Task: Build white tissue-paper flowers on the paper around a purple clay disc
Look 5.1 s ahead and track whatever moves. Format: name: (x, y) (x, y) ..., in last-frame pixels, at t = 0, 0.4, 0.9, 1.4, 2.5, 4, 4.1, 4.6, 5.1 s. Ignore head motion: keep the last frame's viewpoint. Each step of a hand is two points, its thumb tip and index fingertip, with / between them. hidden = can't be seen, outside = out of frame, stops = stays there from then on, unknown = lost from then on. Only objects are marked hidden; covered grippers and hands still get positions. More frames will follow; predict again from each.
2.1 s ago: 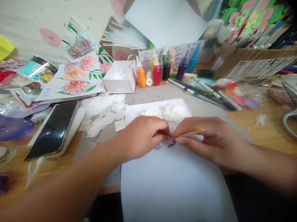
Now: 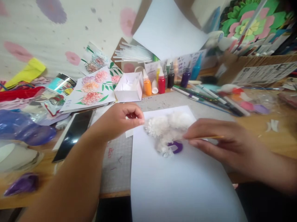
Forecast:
wooden stick tool: (200, 138) (195, 150) (196, 139) (187, 145) (195, 147) (199, 142) (201, 139) (191, 143) (195, 157)
white tissue square: (146, 123) (168, 145) (173, 147) (171, 147) hidden hidden hidden hidden hidden
white tissue square: hidden hidden hidden hidden hidden (137, 117) (136, 115) (149, 121) (171, 146)
left hand: (143, 121)/(140, 124) (172, 138)/(168, 140) (173, 141)/(171, 143) (165, 144)/(167, 148) (129, 117)/(128, 116) (133, 115)/(133, 117) (133, 112)/(131, 115) (147, 121)/(144, 121) (173, 140)/(166, 145)
right hand: (191, 142)/(186, 144) (190, 152)/(182, 154) (187, 143)/(183, 146) (180, 146)/(178, 152) (188, 150)/(182, 153) (193, 146)/(188, 149) (194, 142)/(188, 145) (186, 146)/(179, 148) (188, 155)/(179, 156)

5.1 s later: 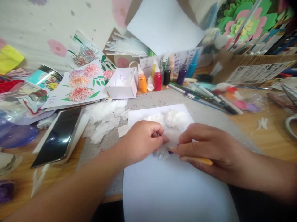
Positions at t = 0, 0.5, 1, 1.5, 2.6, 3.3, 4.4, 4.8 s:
wooden stick tool: (191, 157) (204, 146) (184, 144) (199, 143) (196, 155) (199, 152) (190, 137) (195, 133)
white tissue square: hidden hidden hidden hidden hidden (128, 107) (164, 139) (167, 140)
left hand: (168, 140)/(161, 145) (165, 141)/(159, 148) (163, 139)/(159, 144) (154, 146)/(163, 151) (133, 116)/(134, 110) (125, 103)/(126, 105) (166, 136)/(161, 141) (167, 137)/(163, 142)
right hand: (185, 156)/(175, 156) (191, 149)/(183, 151) (178, 146)/(173, 150) (187, 146)/(178, 147) (189, 153)/(176, 154) (191, 151)/(180, 151) (183, 139)/(177, 141) (185, 138)/(180, 139)

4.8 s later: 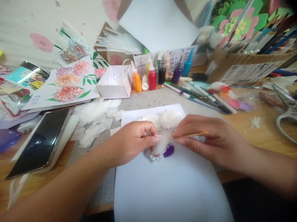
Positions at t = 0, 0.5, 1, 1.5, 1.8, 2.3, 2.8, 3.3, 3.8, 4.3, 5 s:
wooden stick tool: (189, 136) (196, 138) (179, 144) (178, 132) (190, 132) (182, 135) (176, 139) (193, 138) (187, 138) (183, 132) (184, 136)
white tissue square: hidden hidden hidden hidden hidden hidden hidden hidden (128, 113) (169, 146) (166, 140)
left hand: (161, 139)/(157, 144) (158, 141)/(154, 147) (156, 142)/(156, 146) (151, 135)/(150, 140) (163, 156)/(169, 151) (156, 149)/(158, 156) (119, 114)/(118, 114) (117, 114)/(119, 110) (124, 113)/(123, 116) (164, 141)/(162, 144) (161, 141)/(160, 145)
right hand: (179, 140)/(174, 142) (188, 143)/(187, 151) (172, 147)/(169, 151) (170, 136)/(172, 143) (181, 137)/(184, 143) (175, 139)/(177, 146) (167, 144)/(165, 150) (187, 145)/(188, 151) (180, 141)/(177, 146) (175, 136)/(175, 142) (178, 141)/(178, 149)

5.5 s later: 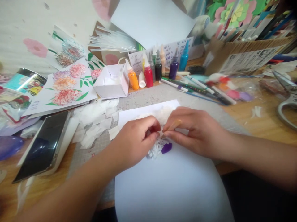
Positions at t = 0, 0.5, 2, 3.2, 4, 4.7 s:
wooden stick tool: (171, 128) (179, 120) (195, 124) (182, 125) (173, 132) (188, 118)
white tissue square: (161, 134) (163, 141) hidden hidden hidden hidden
white tissue square: hidden hidden (112, 118) (165, 142) (161, 138) hidden
left hand: (157, 133)/(157, 135) (163, 146)/(156, 139) (105, 125)/(111, 118) (159, 140)/(159, 143) (156, 135)/(156, 136) (102, 112)/(104, 112)
right hand: (166, 133)/(167, 140) (172, 124)/(175, 131) (192, 126)/(185, 135) (176, 130)/(176, 136) (168, 136)/(167, 142) (179, 118)/(180, 126)

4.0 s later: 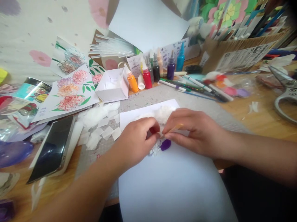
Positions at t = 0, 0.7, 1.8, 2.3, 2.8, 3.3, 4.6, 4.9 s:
wooden stick tool: (172, 130) (184, 117) (188, 130) (185, 132) (172, 139) (176, 124) (189, 128) (193, 125)
white tissue square: hidden hidden (153, 138) (163, 148) (161, 147) (166, 148) hidden hidden
left hand: (156, 135)/(156, 136) (104, 115)/(106, 115) (145, 139)/(139, 139) (158, 144)/(155, 146) (156, 145)/(155, 146) (118, 114)/(117, 116) (113, 132)/(108, 134) (153, 146)/(150, 145)
right hand: (167, 135)/(167, 140) (175, 117)/(177, 125) (179, 136)/(181, 142) (179, 138)/(182, 146) (168, 144)/(167, 149) (170, 129)/(174, 137) (181, 135)/(177, 140) (185, 135)/(188, 140)

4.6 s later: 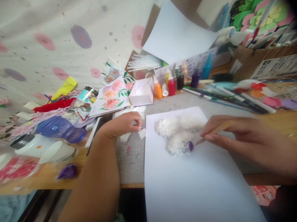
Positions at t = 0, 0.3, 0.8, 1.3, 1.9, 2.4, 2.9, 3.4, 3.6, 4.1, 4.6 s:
wooden stick tool: (214, 132) (219, 129) (228, 125) (217, 119) (220, 119) (203, 129) (193, 134) (192, 129) (201, 127) (194, 130) (193, 133)
white tissue square: hidden (177, 144) (185, 138) (193, 138) (204, 139) (193, 141) (184, 143) (184, 142) hidden hidden hidden
left hand: (141, 129)/(138, 130) (178, 143)/(176, 141) (188, 142)/(185, 137) (185, 138)/(182, 136) (184, 147)/(187, 152) (177, 150)/(180, 154) (173, 144)/(175, 147) (172, 146)/(178, 146) (174, 146)/(179, 146) (177, 157)/(186, 154) (176, 153)/(181, 152)
right hand: (205, 137)/(202, 142) (210, 136)/(213, 141) (217, 131)/(224, 139) (209, 122)/(205, 128) (210, 123)/(210, 129) (195, 133)/(199, 139) (188, 140)/(189, 145) (188, 134)/(191, 141) (194, 130)/(200, 139) (188, 135)/(191, 141) (187, 138)/(189, 146)

